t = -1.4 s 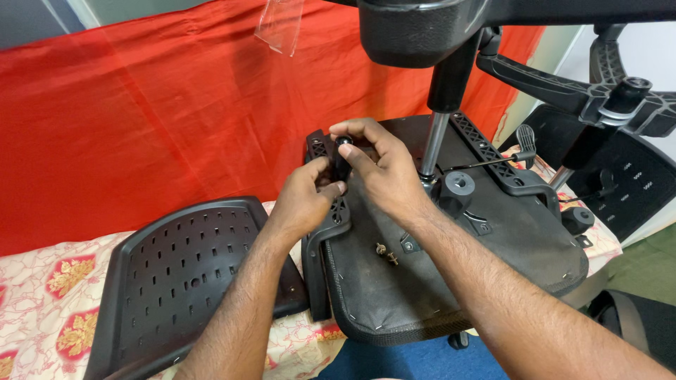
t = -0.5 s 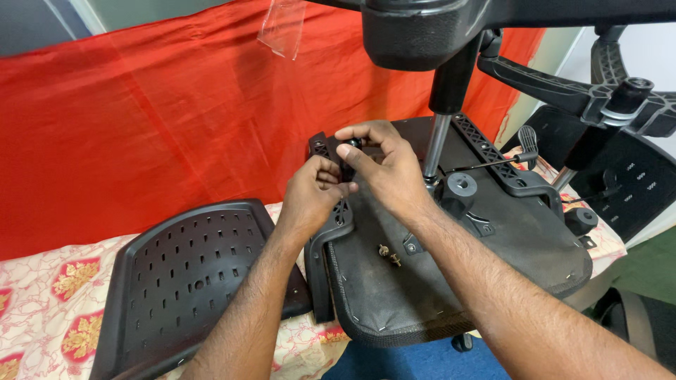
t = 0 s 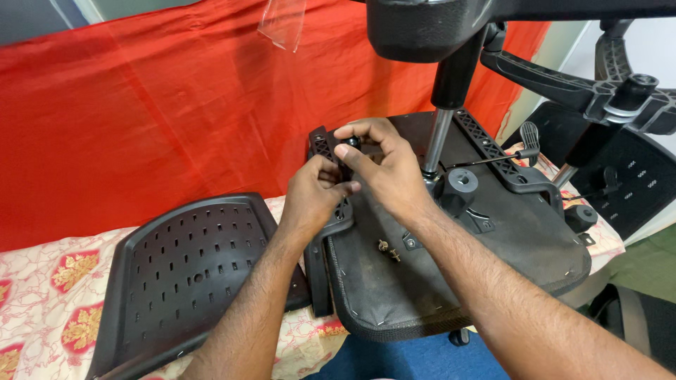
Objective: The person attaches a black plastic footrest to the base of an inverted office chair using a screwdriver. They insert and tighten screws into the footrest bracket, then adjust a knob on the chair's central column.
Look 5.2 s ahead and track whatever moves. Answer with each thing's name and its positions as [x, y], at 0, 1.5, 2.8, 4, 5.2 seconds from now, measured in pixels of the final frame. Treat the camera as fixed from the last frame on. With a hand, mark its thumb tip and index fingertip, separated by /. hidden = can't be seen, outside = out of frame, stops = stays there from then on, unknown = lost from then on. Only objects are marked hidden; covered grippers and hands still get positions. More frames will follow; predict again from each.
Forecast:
left hand: [355, 185]/[341, 178] [358, 181]/[352, 170] [354, 183]/[355, 173] [352, 175]/[353, 153] [354, 173]/[354, 159]
right hand: [344, 152]/[341, 138] [363, 147]/[349, 132] [357, 144]/[346, 129] [352, 145]/[338, 133] [352, 143]/[343, 129]

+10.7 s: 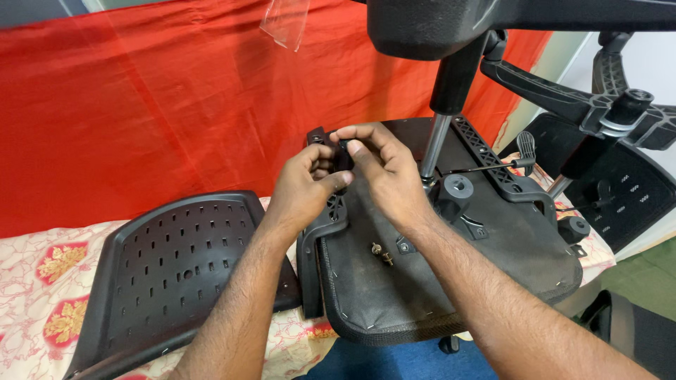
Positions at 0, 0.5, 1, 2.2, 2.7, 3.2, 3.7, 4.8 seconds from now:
right hand: [352, 145]/[341, 134] [352, 148]/[342, 132] [343, 152]/[337, 143] [350, 148]/[346, 132] [343, 155]/[337, 146] [339, 157]/[334, 147] [343, 157]/[338, 143] [348, 155]/[339, 145]

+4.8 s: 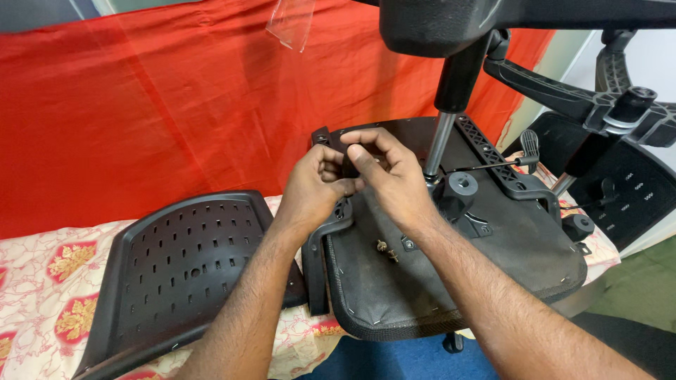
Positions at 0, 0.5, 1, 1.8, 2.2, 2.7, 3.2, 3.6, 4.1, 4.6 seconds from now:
left hand: [359, 181]/[348, 166] [357, 185]/[351, 167] [358, 179]/[358, 160] [360, 181]/[351, 170] [360, 181]/[358, 166] [366, 184]/[357, 167] [361, 184]/[344, 172] [358, 184]/[362, 166] [362, 187]/[348, 177] [361, 186]/[351, 172]
right hand: [354, 153]/[346, 144] [360, 151]/[347, 140] [360, 150]/[347, 136] [356, 152]/[345, 140] [356, 151]/[351, 136] [353, 156]/[357, 132] [353, 155]/[354, 143] stops

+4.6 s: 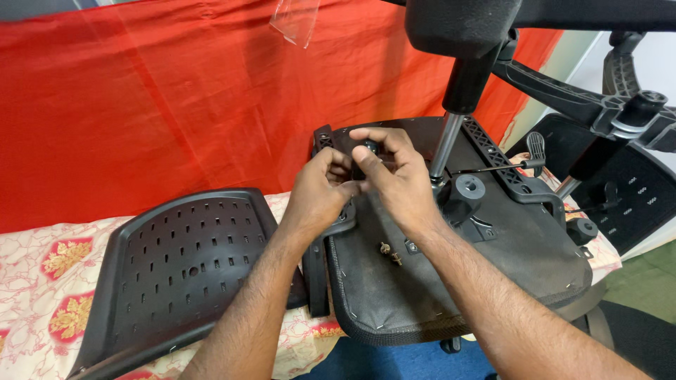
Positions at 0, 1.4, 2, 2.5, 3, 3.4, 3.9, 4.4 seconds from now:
black-handled screwdriver: [359, 171] [359, 176] [379, 175] [376, 190] [371, 237] [367, 243] [364, 236] [372, 234]
left hand: [364, 184]/[354, 170] [364, 208]/[344, 188] [338, 216]/[334, 207] stops
right hand: [361, 153]/[356, 139] [361, 162]/[368, 129] [397, 156]/[402, 134] [387, 183]/[398, 164] [368, 257]/[391, 239] [367, 259]/[366, 237] [367, 259]/[360, 236] [373, 249]/[364, 227]

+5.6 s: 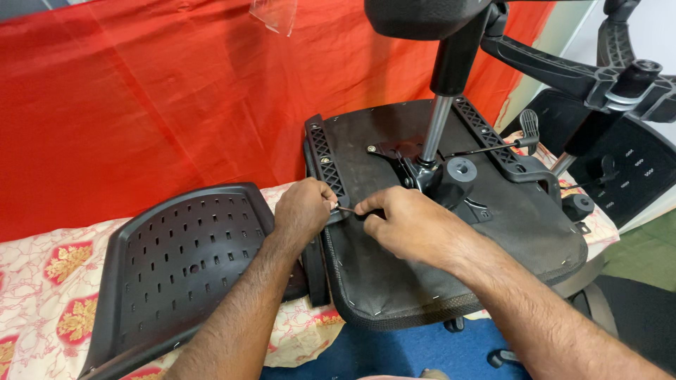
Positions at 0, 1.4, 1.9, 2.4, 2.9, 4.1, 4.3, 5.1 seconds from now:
black-handled screwdriver: [369, 214] [377, 197] [368, 165] [360, 159] [358, 156] [342, 145] [342, 148] [351, 149]
left hand: [333, 202]/[332, 203] [330, 201]/[330, 203] [327, 200]/[328, 205] [330, 201]/[330, 204] [330, 200]/[331, 205] [342, 167]/[342, 148] [349, 160]/[345, 146] [355, 170]/[344, 153]
right hand: [376, 227]/[368, 217] [388, 205]/[380, 192] [369, 161]/[377, 142] [359, 150]/[368, 128] [355, 145]/[365, 123] [350, 132]/[336, 113] [343, 132]/[341, 115] [347, 132]/[353, 121]

